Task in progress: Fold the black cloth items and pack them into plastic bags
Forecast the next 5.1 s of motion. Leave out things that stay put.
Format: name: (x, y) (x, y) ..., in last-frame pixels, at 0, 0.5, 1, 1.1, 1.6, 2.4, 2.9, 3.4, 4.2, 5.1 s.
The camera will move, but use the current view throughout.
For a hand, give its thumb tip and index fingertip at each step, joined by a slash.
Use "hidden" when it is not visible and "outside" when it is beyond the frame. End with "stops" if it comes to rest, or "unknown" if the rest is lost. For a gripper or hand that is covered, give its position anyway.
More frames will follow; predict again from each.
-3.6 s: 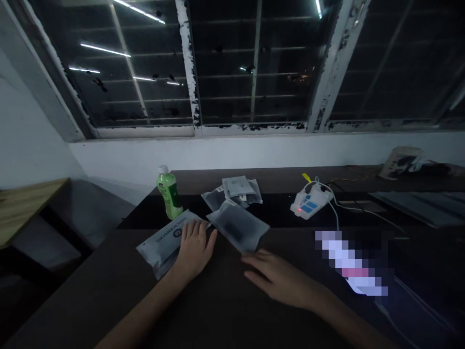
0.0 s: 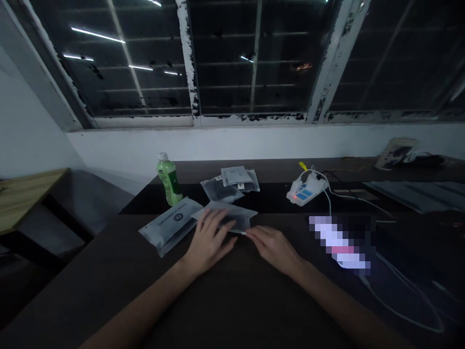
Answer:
frosted plastic zip bag with barcode label: (229, 217) (226, 218) (232, 219) (235, 218) (249, 210) (246, 233) (242, 241) (224, 237) (156, 273) (156, 273)
black cloth garment: hidden hidden hidden hidden hidden hidden hidden (259, 240) (256, 270) (236, 273)
left hand: (233, 236)/(235, 223) (235, 240)/(238, 237) (232, 236)/(235, 232) (228, 233)/(230, 228) (212, 221)/(217, 218) (256, 280)/(253, 261) (219, 229)/(217, 242) (202, 220)/(203, 223) (254, 305)/(246, 258) (208, 266)/(186, 241)
right hand: (251, 235)/(244, 236) (249, 241)/(244, 247) (257, 236)/(251, 239) (262, 232)/(255, 236) (286, 216)/(282, 220) (259, 230)/(256, 232) (251, 234)/(251, 234) (265, 227)/(265, 234) (277, 257)/(273, 249) (271, 289)/(265, 265)

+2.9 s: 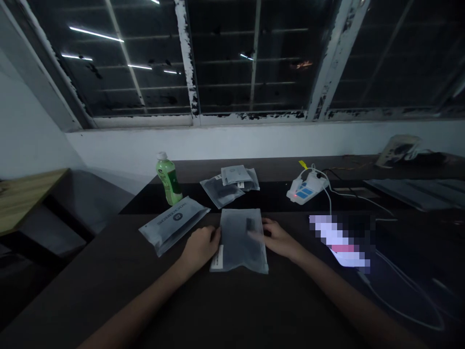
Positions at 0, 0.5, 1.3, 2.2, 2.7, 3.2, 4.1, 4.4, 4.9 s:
frosted plastic zip bag with barcode label: (240, 240) (223, 237) (152, 273) stops
black cloth garment: hidden (260, 239) (262, 284) (246, 312) (265, 302) (270, 292) (289, 328) (267, 301) (268, 312)
left hand: (219, 229)/(216, 241) (201, 219)/(202, 222) (253, 304)/(245, 257) (207, 265)/(185, 240) (218, 253)/(221, 237) (216, 250)/(225, 239) (210, 206)/(208, 212) (221, 244)/(225, 233) (244, 313)/(233, 250)
right hand: (250, 233)/(250, 233) (264, 226)/(264, 233) (277, 256)/(272, 248) (271, 288)/(264, 264) (296, 277)/(284, 264) (301, 248)/(293, 248) (308, 216)/(301, 219) (287, 238)/(281, 230) (287, 284)/(277, 248)

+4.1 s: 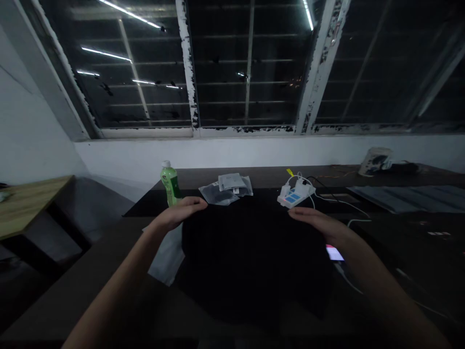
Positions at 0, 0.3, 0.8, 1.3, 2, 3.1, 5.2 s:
frosted plastic zip bag with barcode label: (217, 195) (217, 195) (217, 195) (217, 195) (215, 195) (235, 229) (224, 229)
black cloth garment: (253, 257) (244, 253) (244, 259) (235, 256) (231, 263) stops
left hand: (209, 204)/(207, 210) (218, 237)/(221, 229) (236, 292)/(227, 242) (208, 250)/(207, 225) (203, 228)/(204, 220) (211, 249)/(214, 248) (195, 222)/(202, 227)
right hand: (289, 213)/(285, 217) (273, 232)/(269, 227) (271, 269)/(265, 242) (270, 294)/(258, 247) (214, 211)/(217, 206) (273, 233)/(269, 228) (249, 231)/(232, 219)

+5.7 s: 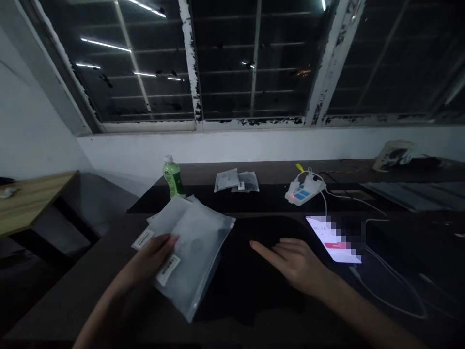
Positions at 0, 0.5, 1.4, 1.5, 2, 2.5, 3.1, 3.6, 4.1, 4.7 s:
frosted plastic zip bag with barcode label: (190, 250) (164, 241) stops
black cloth garment: (251, 267) (255, 267) (253, 263) (253, 262) (271, 244) (258, 279) (258, 281) (264, 280) (260, 250) (258, 261)
right hand: (280, 252)/(254, 243) (271, 268)/(278, 279) (249, 251)/(237, 241) (246, 249)/(238, 243) (283, 189)/(277, 186) (329, 262)/(305, 234) (341, 317)/(316, 288) (336, 269)/(320, 257) (303, 214)/(299, 214) (278, 253)/(277, 247)

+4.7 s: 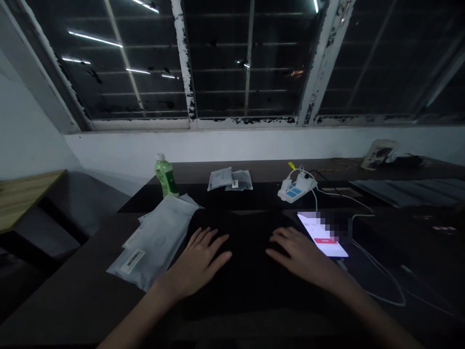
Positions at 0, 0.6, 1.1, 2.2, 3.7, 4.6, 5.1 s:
frosted plastic zip bag with barcode label: (241, 180) (239, 177) (228, 195) (225, 253) (160, 242) (150, 253) (150, 253)
black cloth garment: (248, 257) (250, 239) (250, 239) (250, 239) hidden hidden hidden
black cloth garment: hidden hidden hidden hidden (261, 251) (245, 253) (228, 256)
left hand: (229, 258)/(229, 235) (221, 227)/(224, 220) (195, 208)/(201, 201) (240, 303)/(244, 299) (135, 247)/(124, 242) (245, 280)/(235, 265) (157, 246)/(148, 228)
right hand: (268, 249)/(267, 243) (244, 180)/(244, 182) (259, 201)/(257, 208) (242, 208)/(247, 217) (280, 244)/(297, 258) (262, 256)/(256, 260) (270, 248)/(266, 251)

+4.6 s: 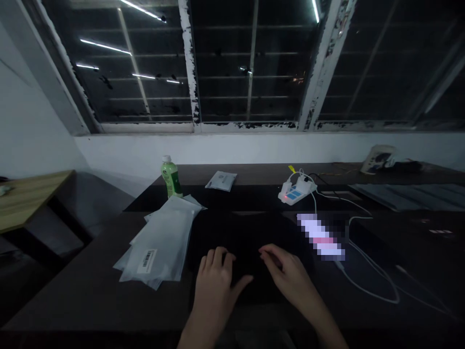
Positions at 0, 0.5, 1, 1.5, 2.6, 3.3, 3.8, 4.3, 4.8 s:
frosted plastic zip bag with printed logo: (221, 180) (221, 180) (221, 180) (221, 180) (221, 180) (231, 185) (242, 238) stops
black cloth garment: (247, 250) (231, 251) (224, 249) (249, 230) (248, 236) (202, 260) stops
left hand: (247, 275)/(237, 261) (166, 240)/(158, 224) (175, 232)/(179, 228) (172, 197)/(167, 197) (239, 249)/(230, 222) (225, 222)/(227, 224) (263, 271)/(262, 254) (278, 265)/(278, 259) (268, 256)/(269, 253)
right hand: (263, 252)/(258, 256) (270, 245)/(267, 248) (272, 233)/(269, 235) (325, 203)/(323, 205) (231, 195)/(233, 197) (247, 183)/(245, 187) (285, 236)/(277, 233) (290, 264)/(276, 258) (296, 255)/(280, 253)

